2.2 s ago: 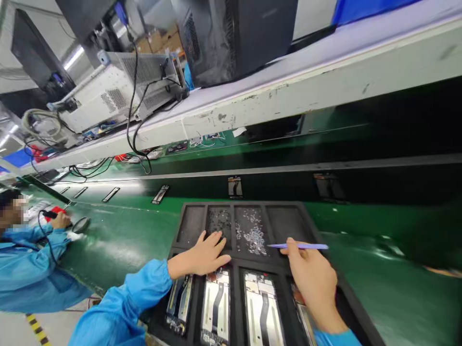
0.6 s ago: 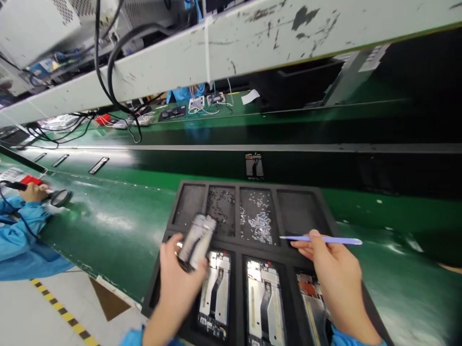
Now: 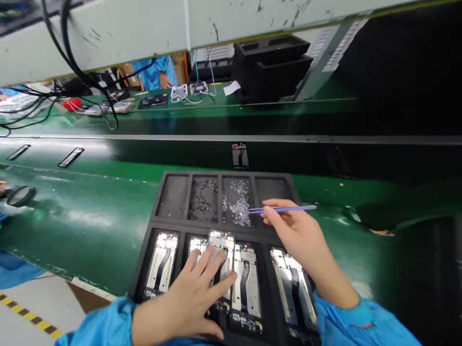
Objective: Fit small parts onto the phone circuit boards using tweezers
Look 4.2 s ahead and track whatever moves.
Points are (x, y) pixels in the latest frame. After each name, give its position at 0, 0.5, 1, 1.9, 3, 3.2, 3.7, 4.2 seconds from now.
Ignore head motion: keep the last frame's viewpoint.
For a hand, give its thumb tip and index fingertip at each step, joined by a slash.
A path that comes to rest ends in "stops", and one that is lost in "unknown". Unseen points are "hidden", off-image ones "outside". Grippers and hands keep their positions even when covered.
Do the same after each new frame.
purple tweezers: (283, 209) (245, 195) (247, 197) (247, 209) (234, 218) (236, 219) (252, 209) (223, 201)
open phone with circuit board: (219, 266) (223, 258) (228, 262) (223, 259) stops
left hand: outside/(237, 275) (224, 303)/(241, 275) (225, 294)/(242, 274) (228, 293)/(233, 270) (226, 288)/(235, 262) (226, 287)/(234, 260) (225, 287)/(234, 261) (219, 311)/(237, 266)
right hand: (261, 208)/(261, 208) (236, 197)/(236, 204) (235, 198)/(237, 206) (229, 214)/(233, 220) (221, 218)/(222, 225) (223, 219)/(224, 226) (237, 208)/(236, 209) (214, 204)/(214, 204)

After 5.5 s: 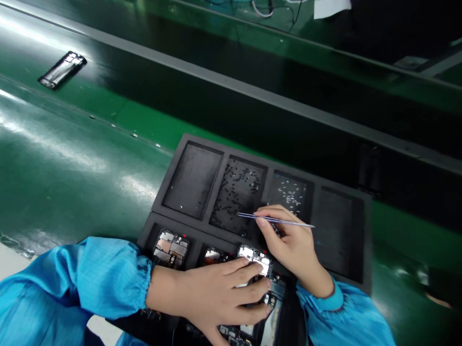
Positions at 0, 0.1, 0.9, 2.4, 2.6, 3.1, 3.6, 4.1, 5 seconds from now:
purple tweezers: (276, 220) (275, 220) (295, 251) (336, 282) (330, 283) (327, 279) (325, 275) (329, 278) (302, 254)
open phone with circuit board: (245, 290) (246, 291) (250, 301) (257, 303) (256, 303) (255, 304) (255, 303) (247, 303) (246, 299)
left hand: outside/(269, 304) outside/(269, 304) (241, 274)/(242, 253) (239, 269)/(246, 246) (241, 267)/(246, 245) (242, 267)/(246, 249) (239, 268)/(245, 245) (233, 266)/(258, 260) (235, 265)/(258, 250)
right hand: (259, 217)/(255, 217) (258, 216)/(255, 217) (273, 242)/(278, 260) (312, 269)/(299, 274) (306, 263)/(293, 269) (308, 261)/(288, 266) (306, 261)/(288, 266) (330, 271)/(291, 263) (290, 242)/(277, 246)

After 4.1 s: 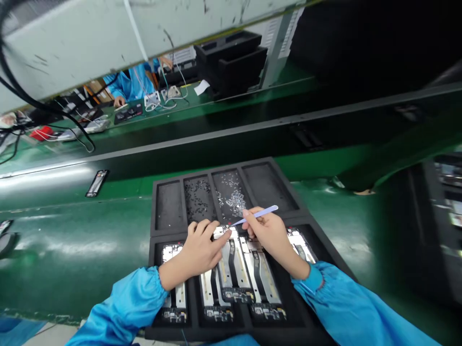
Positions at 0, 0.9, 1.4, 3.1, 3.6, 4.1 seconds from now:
purple tweezers: (255, 215) (250, 213) (256, 212) hidden (272, 215) (217, 203)
open phone with circuit board: (232, 263) (236, 268) (236, 267) (192, 150) (192, 160) (192, 160)
left hand: (218, 246)/(229, 233) (217, 243)/(226, 226) (220, 245)/(228, 228) (205, 155)/(194, 148) (180, 197)/(178, 187) (178, 197)/(171, 184)

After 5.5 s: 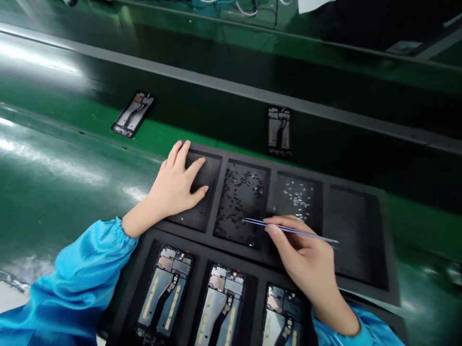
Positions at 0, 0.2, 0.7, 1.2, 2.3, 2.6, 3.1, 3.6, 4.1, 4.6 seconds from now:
purple tweezers: (290, 231) (289, 230) (272, 275) (265, 275) (264, 272) (282, 269) (315, 249) (297, 237) (295, 236) (294, 240)
left hand: (202, 187)/(203, 160) (202, 187)/(202, 160) (204, 224)/(197, 224) (215, 309)/(214, 279) (214, 298)/(218, 269) (212, 293)/(218, 269) (208, 288)/(218, 269) (208, 291)/(218, 267) (208, 295)/(210, 278) (207, 293)/(206, 282)
right hand: (268, 225)/(263, 225) (267, 225)/(261, 226) (250, 271)/(244, 274) (244, 271)/(237, 274) (247, 271)/(237, 274) (261, 268)/(252, 269) (299, 242)/(280, 235) (275, 229)/(268, 229) (276, 230)/(266, 229) (281, 235)/(271, 231)

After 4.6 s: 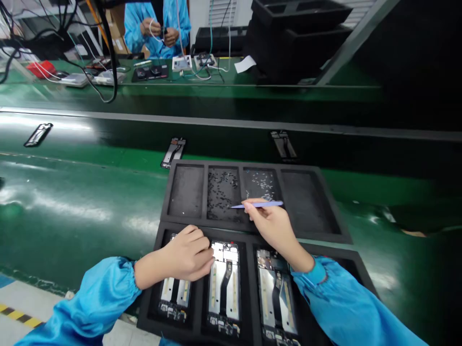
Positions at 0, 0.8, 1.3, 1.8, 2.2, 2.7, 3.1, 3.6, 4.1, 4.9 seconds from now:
purple tweezers: (258, 205) (365, 264) (365, 262) (391, 263) (389, 262) (393, 264) (395, 266) (414, 269) (332, 228) (249, 187)
left hand: (211, 258)/(210, 254) (310, 283)/(307, 258) (305, 274)/(307, 251) (304, 275)/(306, 251) (302, 275)/(304, 251) (303, 276)/(309, 253) (305, 277)/(309, 256) (316, 287)/(321, 264) (173, 199)/(170, 203) (167, 191)/(164, 194)
right hand: (246, 201)/(246, 206) (345, 255)/(358, 262) (355, 257)/(361, 263) (378, 254)/(388, 263) (374, 252)/(384, 261) (375, 254)/(383, 262) (381, 253)/(388, 265) (405, 256)/(389, 262) unknown

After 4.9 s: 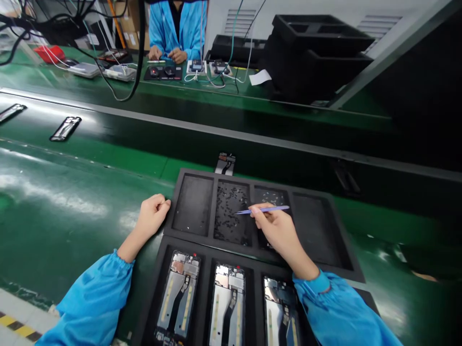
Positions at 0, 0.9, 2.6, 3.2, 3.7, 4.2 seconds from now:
purple tweezers: (263, 210) (204, 242) hidden hidden hidden (234, 167)
black foam tray holding four phones: (254, 312) (254, 312) (257, 338) outside (183, 162) (181, 142)
left hand: (172, 201)/(168, 203) (169, 267)/(169, 264) (163, 279)/(170, 254) outside/(101, 324) (92, 143)/(90, 143) unknown
right hand: (251, 207)/(251, 214) (190, 242)/(190, 248) unknown

